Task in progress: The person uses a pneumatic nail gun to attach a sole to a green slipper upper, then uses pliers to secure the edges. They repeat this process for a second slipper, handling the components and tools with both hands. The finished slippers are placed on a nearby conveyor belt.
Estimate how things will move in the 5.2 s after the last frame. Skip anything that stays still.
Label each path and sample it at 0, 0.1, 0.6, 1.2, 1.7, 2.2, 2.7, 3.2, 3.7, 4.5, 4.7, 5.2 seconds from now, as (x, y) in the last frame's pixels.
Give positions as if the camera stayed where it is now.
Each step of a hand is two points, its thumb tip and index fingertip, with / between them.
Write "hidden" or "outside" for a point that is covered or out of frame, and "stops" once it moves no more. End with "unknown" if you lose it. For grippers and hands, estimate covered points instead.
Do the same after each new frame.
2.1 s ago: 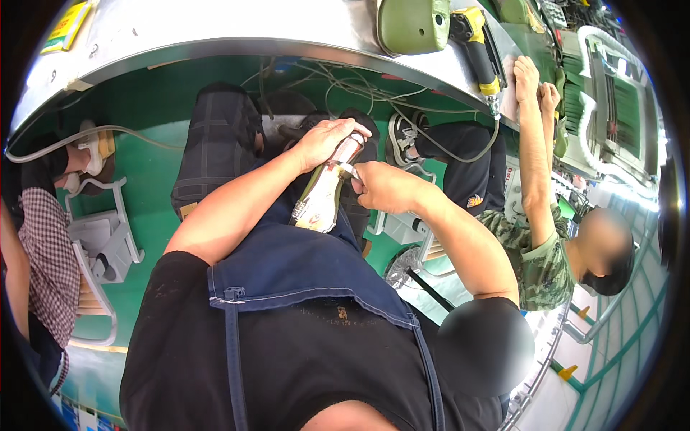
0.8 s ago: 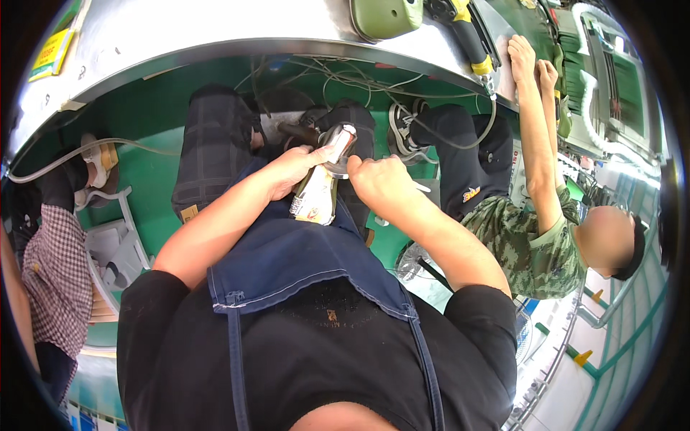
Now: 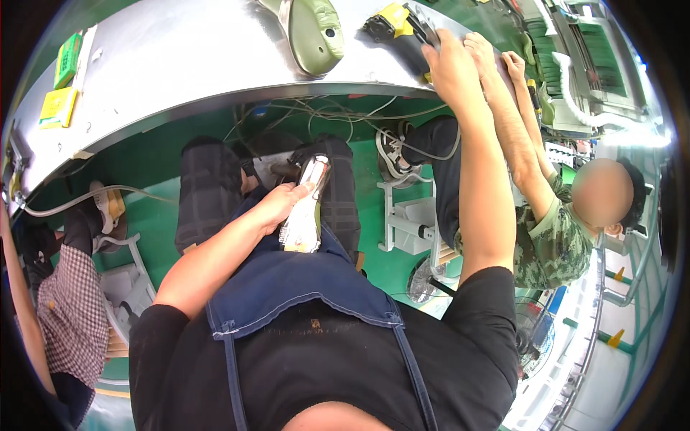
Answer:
slipper on green shoe last: (306, 207) (306, 206) (308, 207) (308, 220) (307, 224) (306, 203) (304, 202) (304, 204) (304, 188) (314, 221) stops
yellow and black pneumatic nail gun: (405, 38) (395, 30) (415, 119) (344, 194) (342, 194) (435, 76) (423, 37) stops
yellow-handled pliers: (427, 32) (408, 23) hidden hidden hidden hidden (338, 25) (386, 45) stops
left hand: (311, 184)/(313, 198) (310, 183)/(313, 195) (315, 184)/(312, 195) (318, 194)/(318, 193) (321, 203)/(320, 194) (318, 210)/(317, 202) (311, 203)/(311, 204) (309, 215)/(312, 194) (322, 215)/(312, 125) (304, 193)/(322, 180) (296, 170)/(321, 173) (313, 187)/(316, 175)
right hand: (419, 50)/(431, 36) (405, 43)/(421, 25) (409, 137)/(406, 112) (349, 216)/(346, 205) (352, 215)/(349, 203) (420, 87)/(431, 64) (346, 29)/(355, 20) (364, 138)/(368, 122) (336, 232)/(347, 212) (336, 184)/(314, 144) (332, 179)/(310, 146) (334, 197)/(315, 155)

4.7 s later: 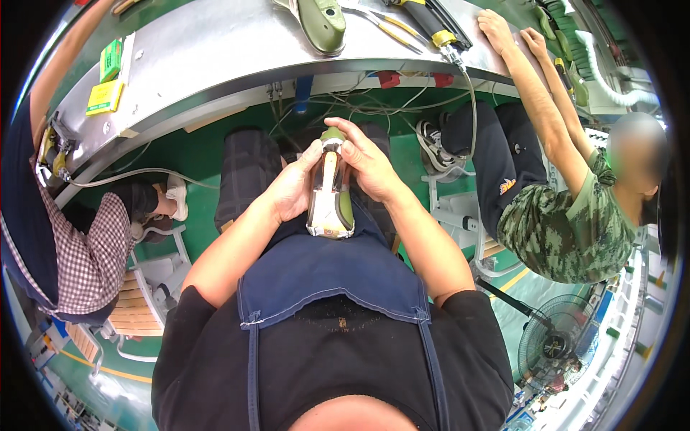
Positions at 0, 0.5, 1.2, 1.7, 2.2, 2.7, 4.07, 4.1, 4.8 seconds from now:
slipper on green shoe last: (331, 187) (337, 187) (329, 159) (267, 139) (286, 154) (355, 132) (319, 163) (298, 160) (280, 17)
left hand: (314, 140)/(341, 146) (331, 155)/(339, 150) (353, 194)/(325, 123) (305, 138)/(243, 68) (322, 141)/(290, 65) (319, 200)/(308, 192) (319, 157)/(294, 70) (313, 148)/(287, 66) (261, 45)/outside
right hand: (343, 143)/(329, 120) (344, 158)/(331, 125) (332, 212)/(337, 101) (309, 208)/(324, 126) (292, 152)/(296, 49) (323, 128)/(353, 52) (298, 162)/(333, 52) (289, 163)/(314, 54) (299, 62)/(319, 30)

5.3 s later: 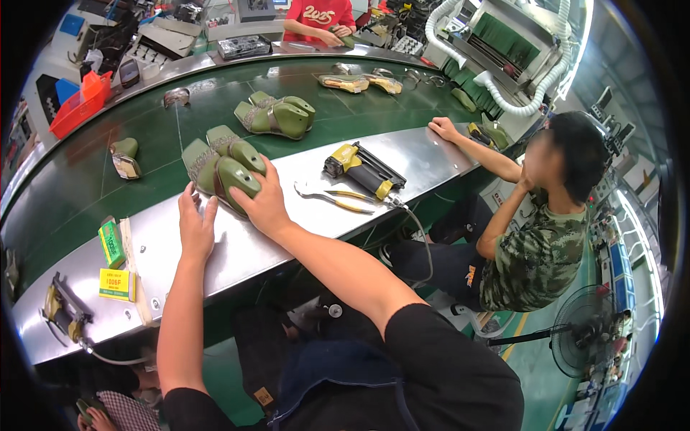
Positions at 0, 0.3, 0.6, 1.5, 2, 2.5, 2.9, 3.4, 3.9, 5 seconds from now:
slipper on green shoe last: (219, 177) (195, 154) (180, 143) (194, 185) stops
slipper on green shoe last: (237, 153) (214, 135) (203, 127) (212, 164) stops
left hand: (214, 199)/(194, 183) (222, 205)/(199, 186) (218, 204)/(198, 185) (221, 197)/(204, 181) (225, 230)/(211, 218) (321, 354)/(314, 346) (315, 345)/(307, 335) stops
right hand: (234, 192)/(242, 171) (203, 152)/(216, 138) (183, 165)/(200, 145) (326, 310)/(323, 294) (327, 345)/(325, 338) stops

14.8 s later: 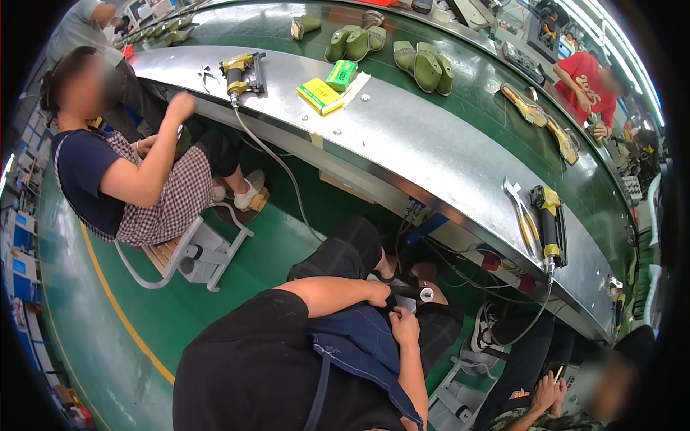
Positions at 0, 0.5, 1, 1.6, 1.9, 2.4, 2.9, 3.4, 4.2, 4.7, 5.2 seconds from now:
left hand: (382, 306)/(381, 301) (382, 306)/(380, 301) (380, 306)/(377, 299) (375, 304)/(377, 293) (375, 303)/(377, 291) (377, 300)/(379, 291) (380, 294)/(388, 284) (470, 156)/(478, 149) (472, 127)/(473, 125) (472, 122)/(472, 120) (454, 99)/(455, 97)

